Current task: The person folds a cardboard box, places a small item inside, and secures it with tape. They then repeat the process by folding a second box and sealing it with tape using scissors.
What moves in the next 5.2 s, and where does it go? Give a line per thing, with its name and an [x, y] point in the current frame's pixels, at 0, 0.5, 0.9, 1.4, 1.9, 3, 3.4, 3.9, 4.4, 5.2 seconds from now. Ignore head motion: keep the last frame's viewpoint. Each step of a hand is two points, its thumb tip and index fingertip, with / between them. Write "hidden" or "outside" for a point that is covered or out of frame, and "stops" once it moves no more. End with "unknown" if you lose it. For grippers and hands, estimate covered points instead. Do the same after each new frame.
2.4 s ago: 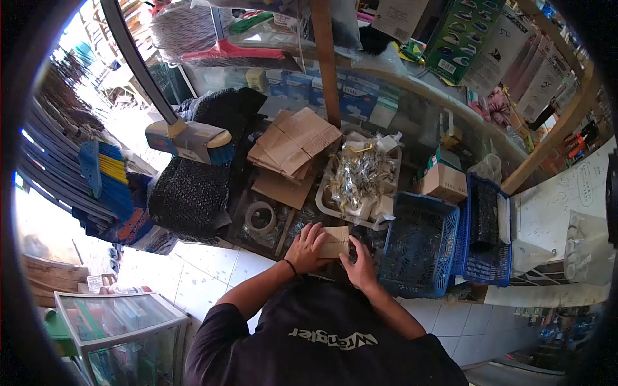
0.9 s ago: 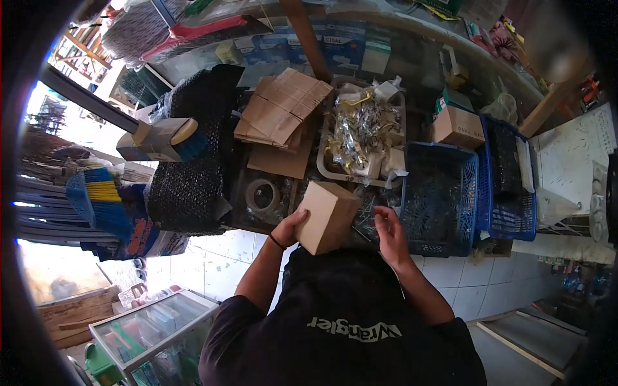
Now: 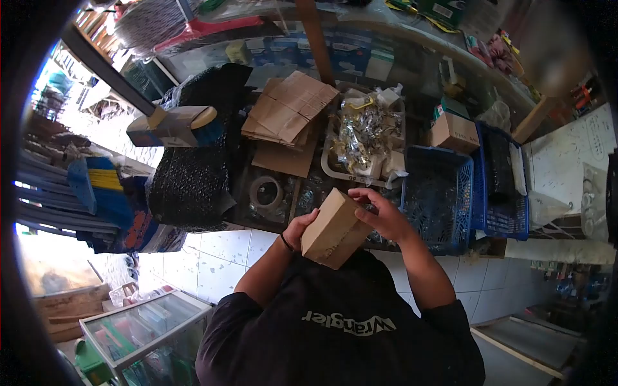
small brown cardboard box: [336, 229] [326, 239] [332, 212] [327, 206] [296, 197] stops
roll of clear packing tape: [267, 193] [267, 193] [267, 193] [267, 193] [267, 193] [273, 190] [264, 202] [273, 207] [267, 210] [246, 229]
left hand: [313, 207]/[338, 215] [313, 210]/[333, 222] [290, 206]/[303, 211] [250, 215]/[254, 216] [250, 208]/[252, 213] [250, 200]/[259, 200] [251, 197]/[249, 187] [262, 196]/[260, 191] [251, 194]/[250, 192] [228, 207]/[232, 206]
right hand: [354, 213]/[352, 192] [351, 232]/[344, 198] [365, 206]/[360, 197] [366, 200]/[364, 196] [356, 202]/[363, 192] [267, 196]/[269, 193] [260, 205]/[265, 203] [268, 211]/[272, 210] [261, 215]/[268, 214] [242, 233]/[246, 222]

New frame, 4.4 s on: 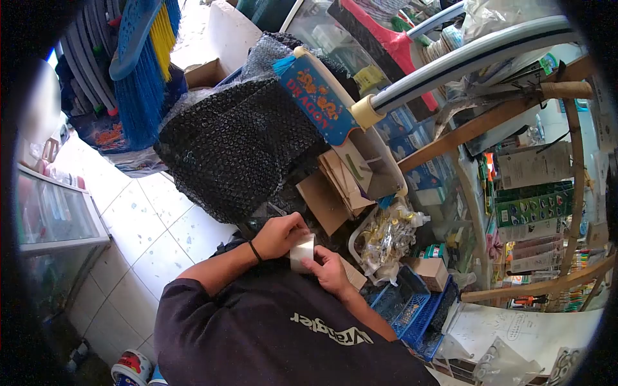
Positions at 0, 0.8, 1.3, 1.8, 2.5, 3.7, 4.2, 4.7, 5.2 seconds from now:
roll of clear packing tape: [302, 254] [292, 270] [291, 268] [296, 266] [303, 259] [304, 265] [304, 268] [305, 269] [308, 275]
black-handled scissors: [277, 209] [277, 209] hidden hidden [326, 256] [329, 262] [330, 267] [331, 275] [358, 266]
left hand: [306, 233]/[304, 229] [295, 241]/[296, 240] [293, 240]/[294, 238] [305, 239]/[306, 237] [311, 231]/[310, 231] [313, 237]/[311, 236] [314, 236]/[312, 236] [315, 235]/[312, 235] [324, 243]/[319, 240]
right hand: [302, 259]/[303, 259] [302, 282]/[306, 270] [295, 231]/[295, 213] [300, 231]/[300, 219] [320, 273]/[324, 259] [310, 278]/[320, 258] [310, 284]/[318, 263] [314, 289]/[322, 268] [369, 289]/[364, 262]

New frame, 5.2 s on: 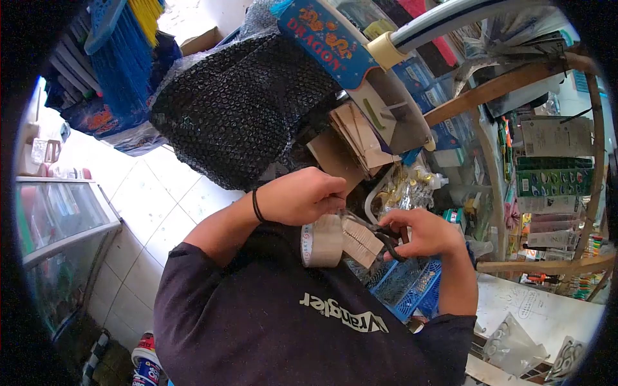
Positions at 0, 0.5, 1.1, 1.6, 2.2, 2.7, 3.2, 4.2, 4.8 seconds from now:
black-handled scissors: [379, 233] [373, 229] [370, 230] [370, 228] [372, 229] [375, 230] [365, 228] stops
left hand: [339, 206]/[334, 203] [342, 210]/[340, 207] [342, 210]/[340, 207] [342, 210]/[340, 208] [345, 212]/[340, 208] [345, 211]/[342, 205] [347, 212]/[341, 203] [347, 214]/[345, 210] [350, 210]/[344, 210]
right hand: [390, 257]/[384, 227] [390, 253]/[380, 223] [391, 252]/[377, 226] [395, 244]/[376, 224] [390, 254]/[378, 226] [393, 255]/[380, 229] [384, 253]/[368, 226] [384, 243]/[364, 220] [387, 238]/[367, 221]

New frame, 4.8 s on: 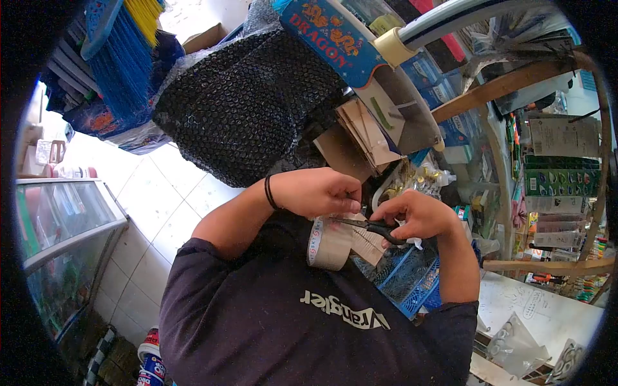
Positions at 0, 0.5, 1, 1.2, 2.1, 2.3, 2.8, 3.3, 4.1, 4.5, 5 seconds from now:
roll of clear packing tape: [329, 245] [326, 240] [322, 237] [317, 236] [320, 229] [321, 227] [319, 234] [317, 228] [324, 197] stops
black-handled scissors: [371, 226] [398, 208] hidden hidden [306, 168] [306, 168] [306, 168] [306, 168] [306, 168] hidden hidden
cut strip of clear tape: hidden hidden hidden hidden hidden hidden hidden hidden [366, 272] [374, 274] [386, 266]
left hand: [357, 210]/[350, 209] [347, 187]/[344, 205] [333, 191]/[341, 205] [329, 191]/[350, 191] [327, 184]/[346, 170] [326, 195]/[348, 172] [331, 215]/[355, 182] [310, 208]/[336, 168] [357, 270]/[377, 247] [368, 276]/[398, 251] [383, 266]/[405, 245]
right hand: [393, 238]/[373, 220] [405, 229]/[399, 213] [326, 198]/[332, 182] [317, 188]/[320, 182] [334, 240]/[325, 235] [333, 240]/[324, 234] [334, 243]/[325, 237] [327, 239]/[319, 233] [380, 260]/[356, 260] [378, 271]/[366, 268] [389, 261]/[381, 259]

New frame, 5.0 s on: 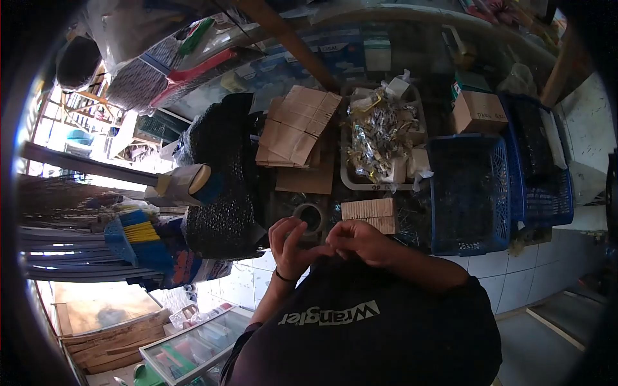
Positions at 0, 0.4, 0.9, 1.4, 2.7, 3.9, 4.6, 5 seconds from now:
small brown cardboard box: [369, 214] [371, 217] [381, 217] [349, 212] [355, 231] [357, 230] [361, 229] [362, 228]
cut strip of clear tape: [328, 247] [406, 203] [428, 224] [408, 217] [385, 224] [406, 224] [402, 221] [402, 221]
left hand: [333, 247]/[306, 224] [361, 238]/[366, 211] [380, 236]/[396, 210] [348, 217]/[344, 188] [328, 224]/[339, 218] [336, 222]/[343, 214] [343, 231]/[338, 210] [348, 242]/[335, 208]
right hand: [331, 240]/[330, 242] [413, 196]/[408, 196] [441, 218]/[430, 221] [416, 212]/[409, 213] [390, 231]/[391, 225] [416, 216]/[412, 215] [409, 219]/[405, 215] [409, 215]/[406, 213]

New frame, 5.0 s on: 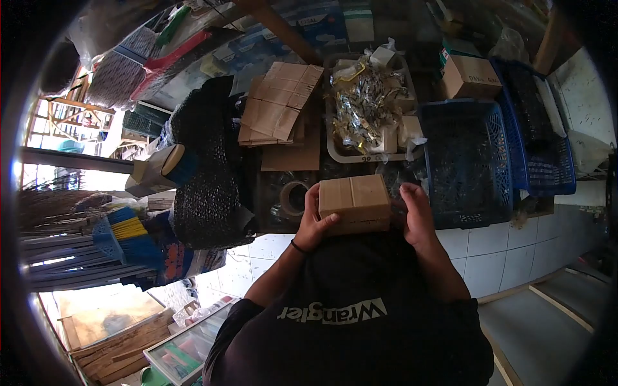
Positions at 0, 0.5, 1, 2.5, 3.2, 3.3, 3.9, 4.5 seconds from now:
small brown cardboard box: [354, 204] [363, 209] [354, 219] [371, 197] stops
cut strip of clear tape: [397, 193] [404, 191] [404, 170] [390, 190] stops
left hand: [339, 217]/[323, 183] [337, 244]/[333, 190] [334, 225]/[332, 201] [365, 201]/[364, 184] stops
right hand: [404, 186]/[401, 185] [391, 192]/[402, 179] [383, 205]/[404, 168] [391, 190]/[396, 191] stops

